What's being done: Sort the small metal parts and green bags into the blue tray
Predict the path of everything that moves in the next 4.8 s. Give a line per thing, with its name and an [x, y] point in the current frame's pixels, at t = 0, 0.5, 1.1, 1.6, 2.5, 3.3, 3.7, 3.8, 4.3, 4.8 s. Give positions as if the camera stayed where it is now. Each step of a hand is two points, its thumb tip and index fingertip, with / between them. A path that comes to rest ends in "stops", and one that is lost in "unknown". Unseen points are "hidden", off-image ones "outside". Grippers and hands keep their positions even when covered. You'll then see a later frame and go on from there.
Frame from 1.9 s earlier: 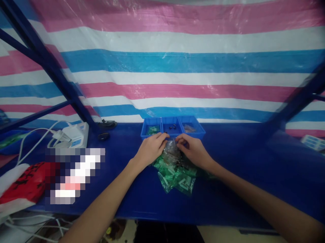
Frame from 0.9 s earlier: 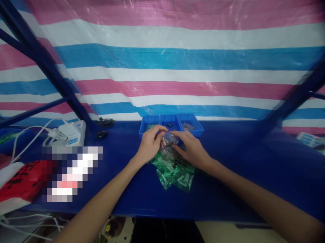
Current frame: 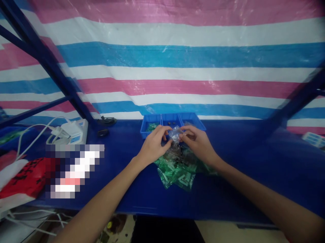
small clear bag of metal parts: [175, 135] [174, 138] [174, 135] [173, 138] [190, 123] [190, 125] [190, 125] [190, 125] [190, 125] hidden
right hand: [179, 135]/[179, 131] [177, 136]/[176, 135] [178, 136]/[177, 139] [176, 137]/[176, 141] [196, 122]/[194, 120] [180, 140]/[178, 138] [181, 139]/[180, 140] [181, 139]/[179, 139] [181, 138]/[175, 140] [187, 131]/[181, 132]

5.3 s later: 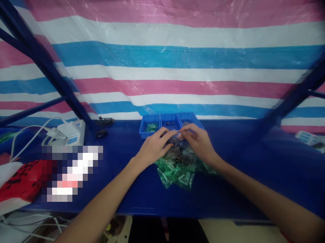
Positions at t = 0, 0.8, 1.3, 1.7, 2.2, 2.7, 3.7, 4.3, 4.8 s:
small clear bag of metal parts: [177, 137] [174, 137] [175, 138] [174, 133] [175, 136] [175, 136] [188, 125] stops
left hand: [172, 144]/[177, 133] [174, 142]/[175, 133] [170, 138]/[172, 136] [172, 139]/[174, 129] [170, 139]/[173, 136] [173, 142]/[177, 134] [169, 138]/[174, 132] [167, 136]/[171, 133] [167, 137]/[171, 134]
right hand: [183, 132]/[181, 133] [178, 135]/[177, 137] [177, 135]/[176, 133] [176, 137]/[177, 141] [175, 139]/[176, 130] [178, 136]/[178, 140] [195, 123]/[191, 120] [180, 144]/[179, 146] [183, 146]/[176, 144]

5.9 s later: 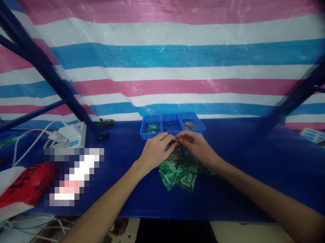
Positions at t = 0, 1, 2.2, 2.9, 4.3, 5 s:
small clear bag of metal parts: [177, 142] [176, 141] [176, 143] [177, 142] [173, 136] [176, 137]
left hand: [176, 143]/[175, 142] [177, 143]/[175, 140] [174, 142]/[176, 142] [174, 141]/[178, 137] [167, 140]/[172, 132] [173, 142]/[175, 134]
right hand: [177, 139]/[176, 139] [177, 138]/[176, 142] [177, 139]/[181, 146] [177, 141]/[174, 142] [181, 136]/[176, 134] [181, 133]/[180, 134]

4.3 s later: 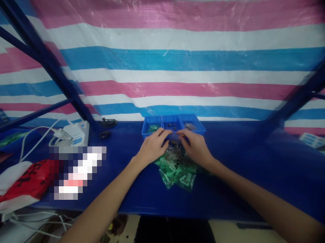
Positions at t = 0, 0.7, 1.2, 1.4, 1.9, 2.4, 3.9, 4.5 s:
small clear bag of metal parts: [174, 136] [177, 138] [175, 139] [175, 138] [174, 137] [174, 136] [178, 132] [190, 126]
left hand: [167, 140]/[173, 133] [173, 142]/[176, 135] [172, 140]/[174, 134] [173, 142]/[176, 132] [171, 140]/[174, 137] [172, 142]/[175, 131] [173, 141]/[178, 133] [173, 142]/[178, 138]
right hand: [181, 137]/[176, 135] [181, 134]/[180, 135] [178, 138]/[177, 138] [179, 136]/[179, 138] [179, 135]/[174, 138] [181, 133]/[177, 134] [181, 133]/[181, 128] [196, 124]/[194, 121]

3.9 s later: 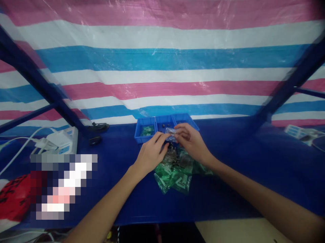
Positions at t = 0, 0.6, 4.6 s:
small clear bag of metal parts: [171, 134] [184, 126] [183, 127]
right hand: [175, 135]/[175, 130] [190, 124]/[187, 121] [178, 155]/[171, 152]

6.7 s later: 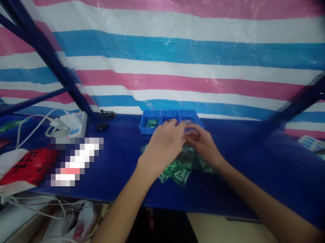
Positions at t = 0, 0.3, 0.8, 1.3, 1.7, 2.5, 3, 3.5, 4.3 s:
small clear bag of metal parts: [187, 135] [187, 139] [182, 133] [177, 135] [175, 137] [177, 136] [175, 133] [177, 135] [188, 122]
left hand: [181, 138]/[185, 131] [190, 125]/[194, 124] [176, 129]/[175, 128] [174, 139]/[179, 134] [171, 138]/[175, 137] [172, 139]/[174, 136] [174, 139]/[175, 130] [173, 138]/[176, 132] [169, 134]/[174, 130]
right hand: [182, 137]/[183, 130] [186, 133]/[185, 130] [187, 131]/[191, 128] [185, 134]/[181, 133] [180, 138]/[178, 135] [180, 135]/[180, 132] [180, 137]/[181, 141] [181, 136]/[177, 138] [199, 122]/[196, 121]

